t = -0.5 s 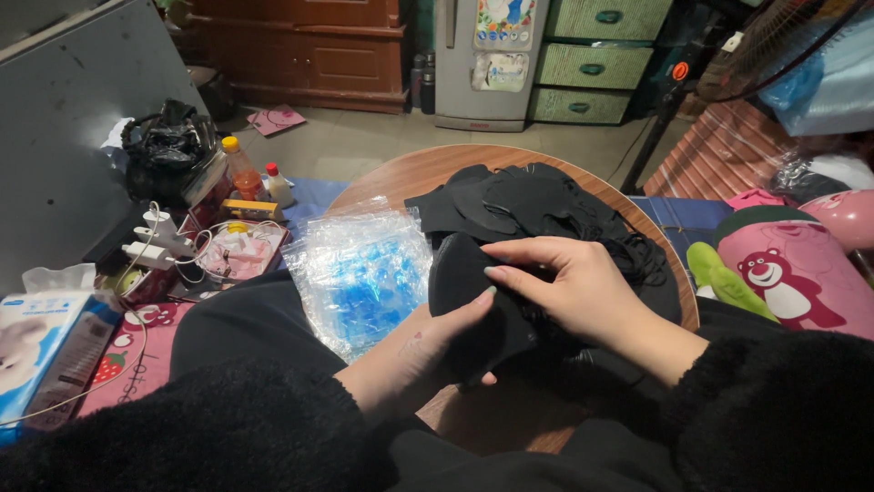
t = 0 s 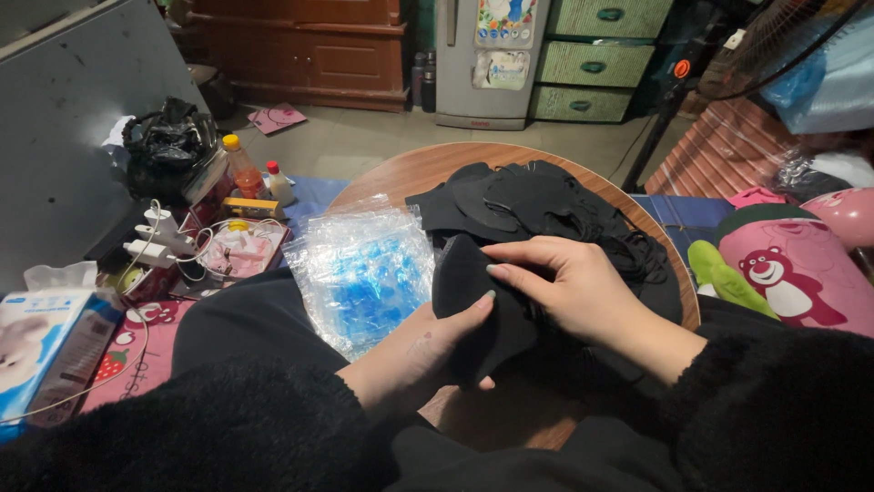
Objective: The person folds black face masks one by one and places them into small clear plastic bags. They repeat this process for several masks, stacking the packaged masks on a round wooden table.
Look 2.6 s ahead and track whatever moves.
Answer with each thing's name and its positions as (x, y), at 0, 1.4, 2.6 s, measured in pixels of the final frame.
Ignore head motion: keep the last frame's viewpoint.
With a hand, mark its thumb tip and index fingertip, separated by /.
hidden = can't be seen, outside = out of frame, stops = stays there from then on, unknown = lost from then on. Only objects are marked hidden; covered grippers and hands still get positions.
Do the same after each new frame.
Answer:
stack of black face masks: (478, 309) (479, 305) (512, 265)
left hand: (517, 288)/(504, 304) (485, 275)/(479, 320) (313, 270)/(316, 278)
right hand: (498, 270)/(485, 251) (494, 299)/(483, 234) (539, 245)/(529, 242)

